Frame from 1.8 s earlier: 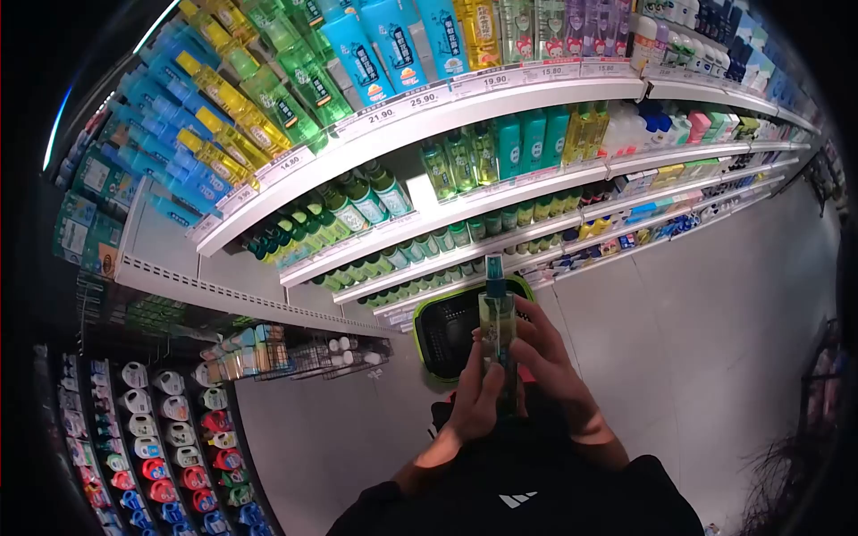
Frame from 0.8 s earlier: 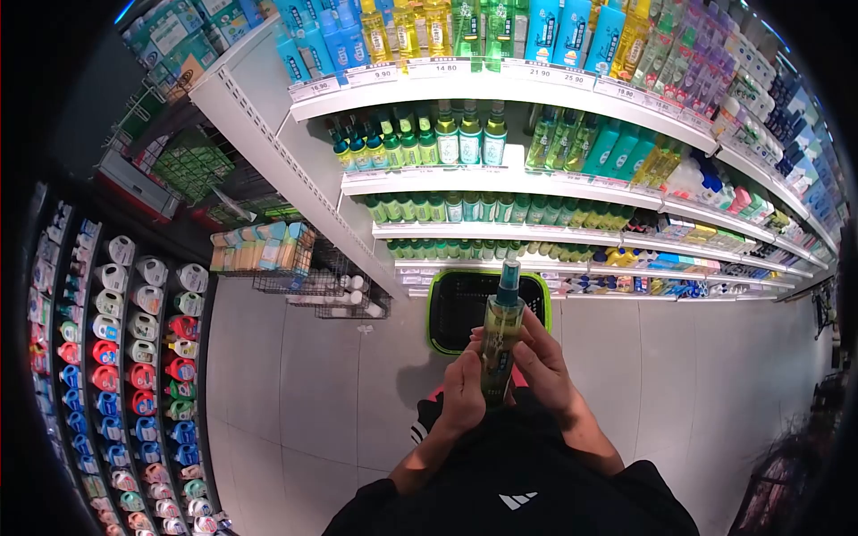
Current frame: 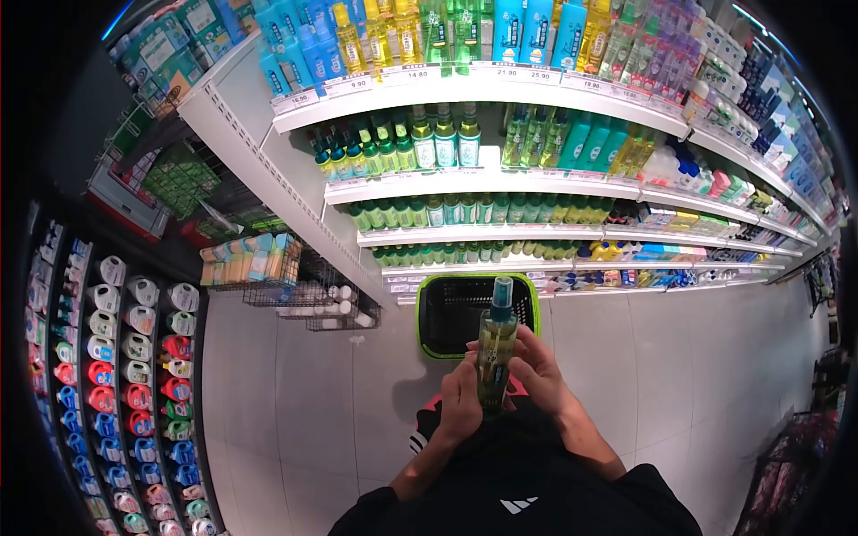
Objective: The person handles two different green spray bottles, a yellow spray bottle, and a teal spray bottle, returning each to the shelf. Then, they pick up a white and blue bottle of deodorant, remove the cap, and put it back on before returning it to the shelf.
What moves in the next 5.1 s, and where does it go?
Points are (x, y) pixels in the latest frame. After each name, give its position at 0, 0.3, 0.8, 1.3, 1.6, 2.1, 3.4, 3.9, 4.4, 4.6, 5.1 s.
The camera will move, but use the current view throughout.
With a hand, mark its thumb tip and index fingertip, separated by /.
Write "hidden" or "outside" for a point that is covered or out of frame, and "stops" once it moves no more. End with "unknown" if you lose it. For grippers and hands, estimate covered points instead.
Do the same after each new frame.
green spray bottle with teal cap: (496, 348) (484, 351) (479, 352) (520, 366) (510, 360) (511, 347) (534, 270) (553, 252) (536, 230) (536, 220) (522, 183)
left hand: (463, 358)/(500, 356) (455, 364)/(491, 357) (452, 379)/(492, 351) (498, 392)/(522, 347) (492, 385)/(532, 356) (497, 366)/(536, 342) (556, 255)/(559, 243) (575, 232)/(579, 223) (551, 219)/(556, 218) (545, 211)/(546, 208) (509, 204)/(491, 178)
right hand: (511, 358)/(496, 322) (500, 384)/(480, 354) (495, 372)/(478, 357) (485, 381)/(478, 373) (485, 386)/(480, 375) (487, 370)/(485, 360) (537, 260)/(525, 255) (542, 249)/(531, 245) (538, 232)/(528, 223) (553, 215)/(545, 196) (536, 180)/(535, 160)

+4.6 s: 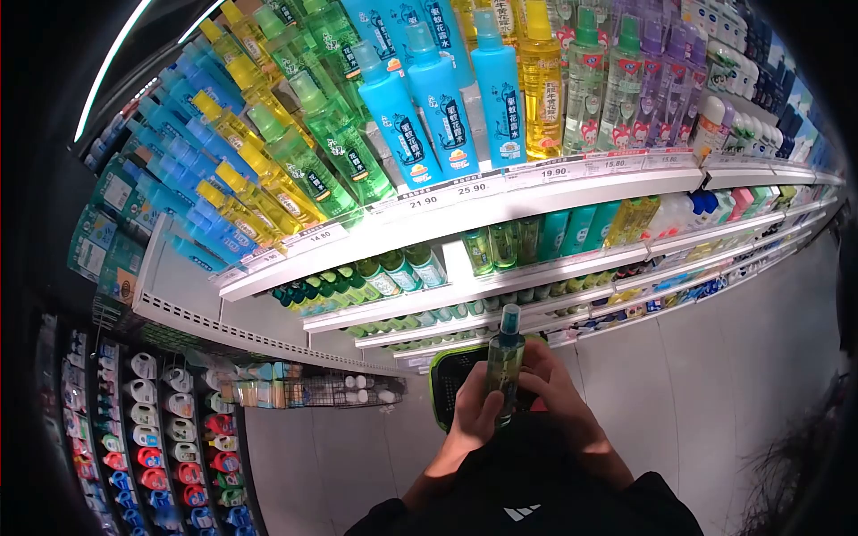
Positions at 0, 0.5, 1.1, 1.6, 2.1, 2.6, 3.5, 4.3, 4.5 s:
green spray bottle with teal cap: (504, 364) (483, 325) (455, 267) (447, 257) stops
green spray bottle with teal cap: (479, 251) (479, 251) (479, 251) (479, 250) (480, 249) (481, 249) (531, 299) (544, 412) (529, 448)
left hand: (496, 390)/(505, 370) (468, 357)/(445, 329) (451, 339)/(417, 308) (456, 338)/(423, 302) (461, 341)/(422, 301) (463, 343)/(424, 300) (463, 350)/(427, 302) (515, 444)/(547, 440) (490, 467)/(549, 468)
right hand: (515, 377)/(509, 345) (488, 341)/(485, 313) (456, 279)/(455, 252) (446, 262)/(449, 233) (453, 254)/(454, 232) (471, 251)/(485, 228) (547, 304)/(571, 272) (569, 404)/(572, 369) (545, 442)/(548, 410)

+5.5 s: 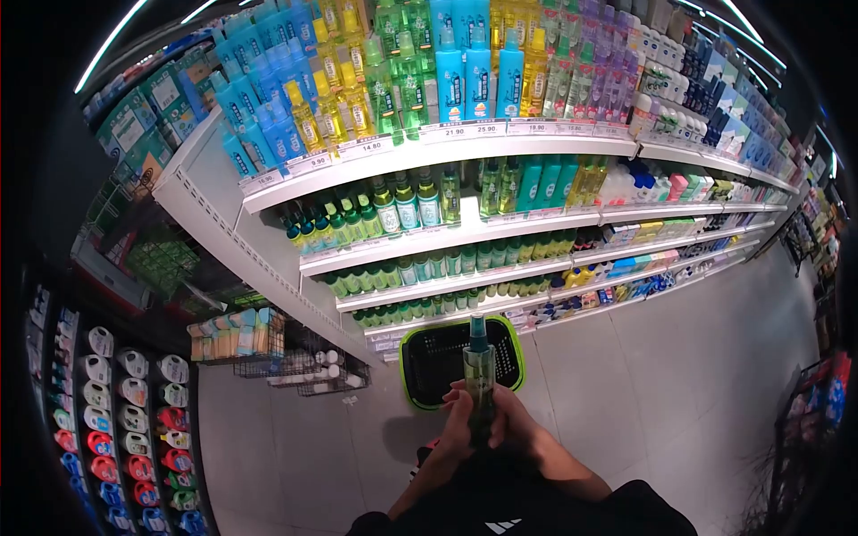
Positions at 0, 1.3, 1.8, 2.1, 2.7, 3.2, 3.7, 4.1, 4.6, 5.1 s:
green spray bottle with teal cap: (479, 378) (488, 375) (499, 331) (510, 286) (509, 244) (516, 226) (508, 200) (492, 186) (484, 184) (488, 173)
left hand: (448, 392)/(493, 416) (463, 393)/(504, 409) (477, 345)/(511, 364) (490, 298)/(521, 318) (505, 251)/(504, 250) (518, 231)/(499, 208) (507, 209)/(494, 192) (495, 196)/(485, 181) (492, 188)/(478, 176) (496, 172)/(478, 152)
right hand: (491, 386)/(457, 385) (488, 410)/(466, 398) (501, 360)/(481, 354) (516, 303)/(492, 307) (512, 256)/(511, 237) (511, 240)/(512, 218) (534, 242)/(537, 217) (544, 247)/(550, 216) stops

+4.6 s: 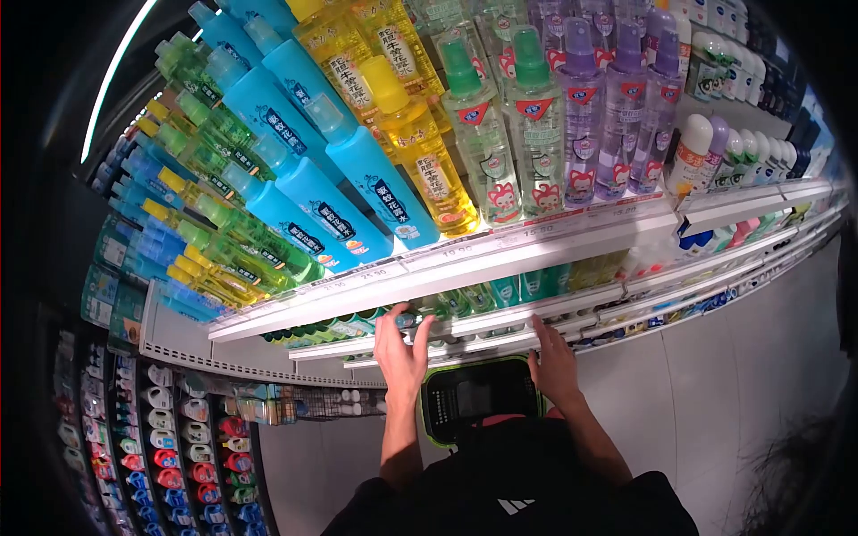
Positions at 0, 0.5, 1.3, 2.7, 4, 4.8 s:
green spray bottle with teal cap: (417, 314) (414, 304) (409, 302) hidden (433, 288) (433, 288)
green spray bottle with teal cap: (457, 303) (457, 303) (457, 303) (440, 302) (524, 447) (491, 503)
left hand: (427, 318)/(405, 307) (427, 301)/(390, 285) (418, 294)/(398, 291) (439, 334)/(446, 305) (513, 441)/(503, 394) (521, 514)/(547, 515)
right hand: (535, 354)/(539, 317) (533, 355)/(540, 317) (530, 356)/(539, 317) (532, 359)/(540, 318) (551, 436)/(501, 472) (513, 504)/(464, 531)

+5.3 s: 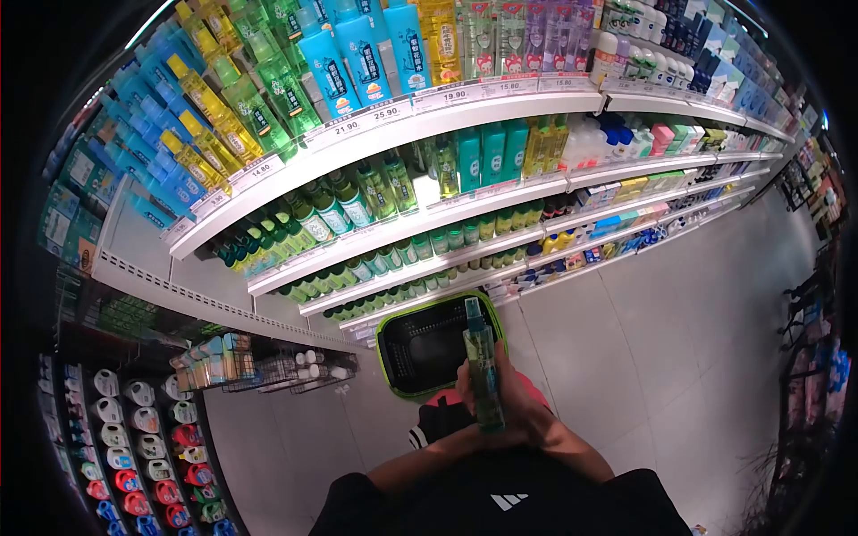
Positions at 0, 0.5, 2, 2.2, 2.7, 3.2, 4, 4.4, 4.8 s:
green spray bottle with teal cap: (483, 367) (486, 366) (471, 351) (476, 351) (478, 360) (470, 374) (476, 361) (520, 317) (553, 267)
left hand: (536, 409)/(546, 415) (534, 421)/(542, 424) (521, 418)/(525, 416) (522, 421)/(526, 418) (523, 431)/(525, 429) (513, 443)/(510, 442) (528, 430)/(528, 430) (563, 389)/(566, 390) (575, 354)/(581, 352)
right hand: (504, 336)/(469, 389) (503, 338)/(470, 384) (488, 321)/(456, 371) (493, 322)/(459, 368) (494, 335)/(460, 368) (486, 348)/(457, 386) (495, 329)/(467, 381) (537, 284)/(511, 331) (568, 239)/(545, 274)

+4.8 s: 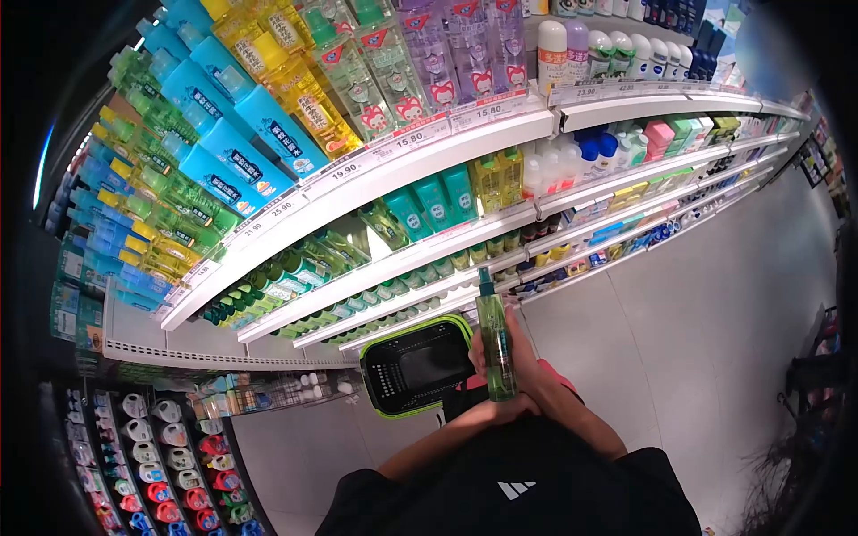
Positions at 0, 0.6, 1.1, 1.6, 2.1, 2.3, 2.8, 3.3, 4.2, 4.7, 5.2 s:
green spray bottle with teal cap: (496, 338) (552, 282) (612, 260) (577, 261) (481, 319) (479, 337) (494, 333) (484, 329) (466, 310) (341, 266) (340, 239)
left hand: (534, 412)/(543, 408) (543, 341)/(547, 325) (538, 300)/(537, 275) (508, 280)/(509, 252) (454, 304)/(430, 280) (421, 304)/(436, 280) (441, 277)/(465, 271) (436, 277)/(461, 280) (441, 287)/(417, 269) (331, 284)/(307, 282) (333, 252)/(314, 247)
right hand: (514, 304)/(482, 350) (577, 246)/(523, 306) (651, 233)/(573, 295) (606, 225)/(548, 290) (476, 303)/(476, 332) (473, 304)/(468, 363) (509, 304)/(455, 334) (501, 300)/(445, 308) (462, 308)/(463, 316) (473, 308)/(477, 270) (512, 325)/(516, 306)

